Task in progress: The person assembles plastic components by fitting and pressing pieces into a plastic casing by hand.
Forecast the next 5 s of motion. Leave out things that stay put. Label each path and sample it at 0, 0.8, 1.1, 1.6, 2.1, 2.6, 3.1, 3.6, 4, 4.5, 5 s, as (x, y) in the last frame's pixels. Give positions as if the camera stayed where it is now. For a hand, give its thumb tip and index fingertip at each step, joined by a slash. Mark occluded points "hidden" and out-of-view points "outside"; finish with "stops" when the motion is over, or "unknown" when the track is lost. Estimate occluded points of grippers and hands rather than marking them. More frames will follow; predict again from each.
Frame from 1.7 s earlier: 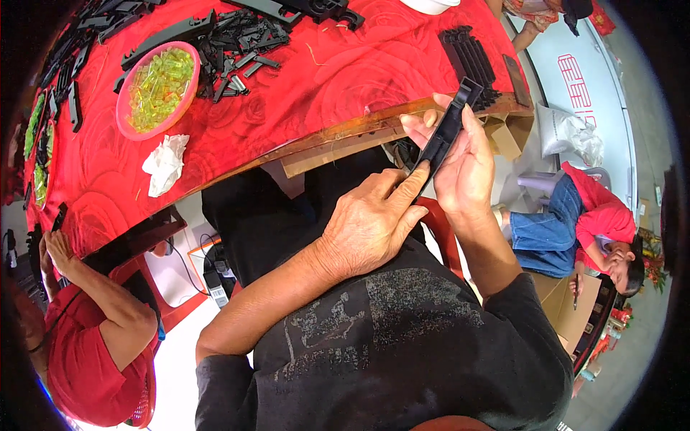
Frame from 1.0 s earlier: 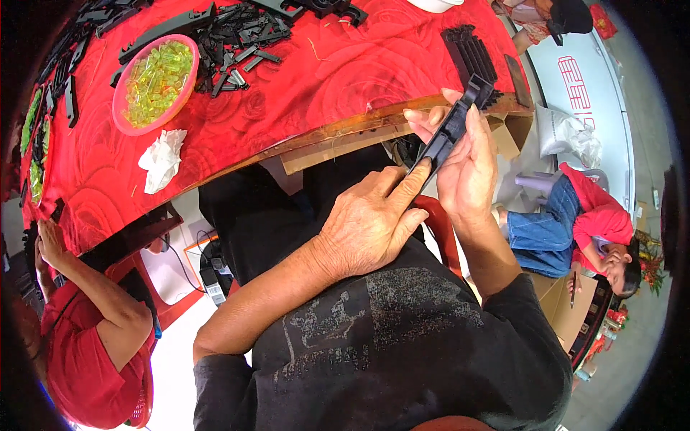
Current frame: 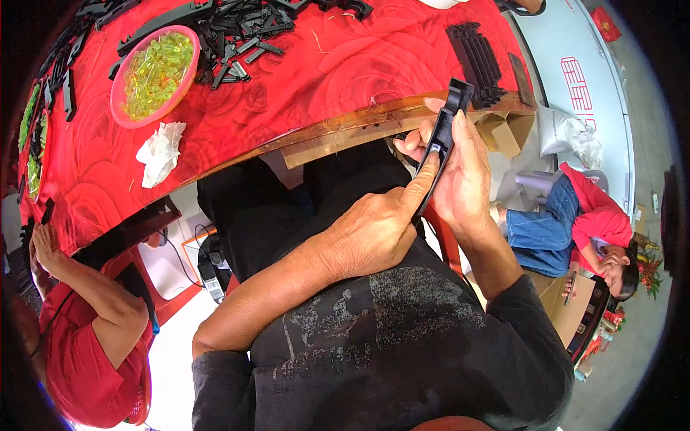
long black plastic casing: (440, 145) (444, 137) (447, 140) (446, 132) (446, 137) (445, 137) (441, 137) (432, 133) (425, 143) (420, 150) (416, 152)
left hand: (404, 223)/(429, 154) (406, 215)/(432, 153) (399, 192)/(402, 170) (417, 170)/(415, 166) (416, 169)/(415, 173) (415, 174)/(421, 174) (411, 170)/(414, 175) (396, 164)/(403, 169) (394, 166)/(394, 168) (393, 174)/(390, 168) (387, 175)/(387, 171)
right hand: (466, 115)/(428, 102) (474, 107)/(435, 93) (483, 99)/(446, 81) (487, 100)/(446, 75) (484, 111)/(440, 81) (490, 106)/(446, 77) (485, 105)/(436, 76) (448, 108)/(470, 57) (452, 122)/(452, 58) (444, 138)/(433, 126) (436, 138)/(425, 129)

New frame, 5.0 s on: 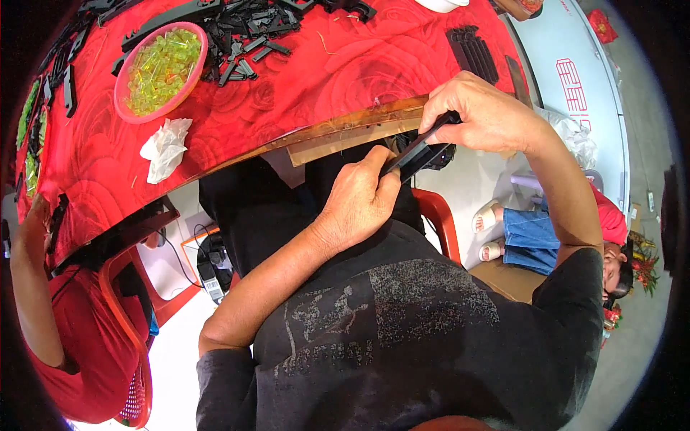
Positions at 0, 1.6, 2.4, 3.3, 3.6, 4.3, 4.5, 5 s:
long black plastic casing: (418, 151) (412, 151) (408, 151) (409, 134) (413, 140) (416, 145) (423, 145) (414, 164)
left hand: (390, 172)/(390, 169) (388, 171)/(384, 166) (386, 168)/(383, 162) (388, 151)/(387, 165) (389, 156)/(390, 172) (405, 165)/(399, 184) (409, 182)/(406, 130) (398, 198)/(415, 151)
right hand: (438, 137)/(427, 128) (431, 137)/(423, 127) (426, 142)/(425, 124) (433, 81)/(409, 82) (447, 78)/(431, 103) (438, 80)/(427, 106) (439, 65)/(427, 77) (411, 82)/(397, 76)

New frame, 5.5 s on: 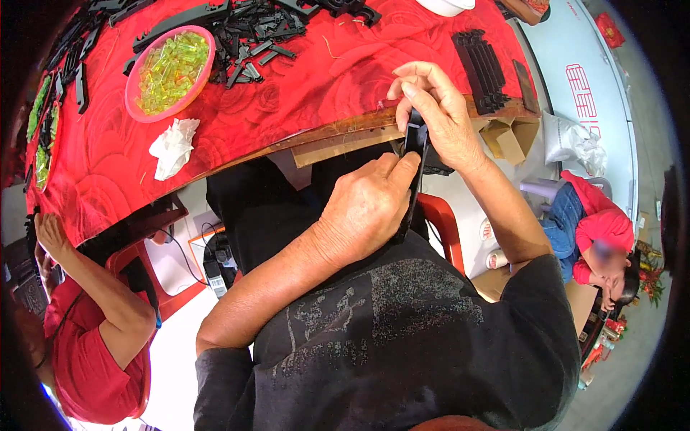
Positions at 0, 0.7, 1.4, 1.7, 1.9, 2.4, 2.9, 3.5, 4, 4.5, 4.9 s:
long black plastic casing: (412, 165) (423, 163) (425, 149) (429, 147) (429, 147) (432, 152) (432, 151) (430, 152) (426, 152) (425, 156) (427, 164)
left hand: (400, 197)/(414, 155) (412, 191)/(407, 178) (409, 177)/(414, 177) (409, 180)/(414, 181) (409, 177)/(413, 184) (413, 179)/(415, 190) (412, 173)/(415, 187) (416, 169)/(421, 189) (414, 165)/(416, 202) (413, 165)/(409, 209) (417, 171)/(409, 218)
right hand: (405, 87)/(395, 76) (431, 78)/(417, 78) (458, 83)/(433, 80) (469, 77)/(443, 72) (467, 77)/(444, 73) (473, 81)/(446, 82) (474, 81)/(445, 80) (466, 88)/(445, 86) (466, 93)/(432, 95) (460, 103)/(429, 104) (459, 115)/(431, 109)

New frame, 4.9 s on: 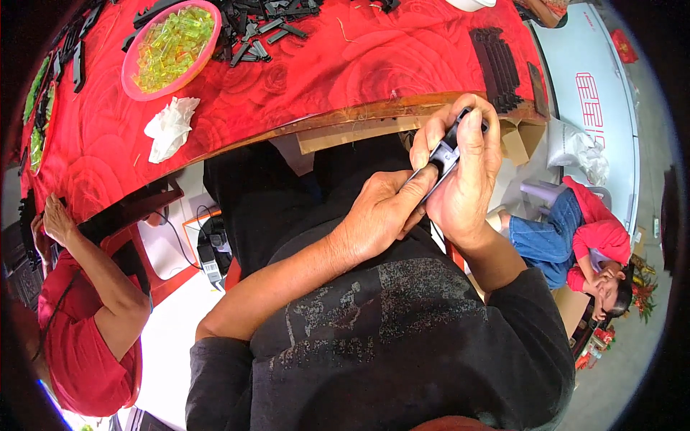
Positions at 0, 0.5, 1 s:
long black plastic casing: (443, 162) (452, 177) (442, 162)
left hand: (430, 167)/(417, 215) (439, 191)/(427, 218) (429, 198)/(420, 194)
right hand: (483, 115)/(453, 105) (499, 139)/(469, 123) (495, 100)/(466, 101)

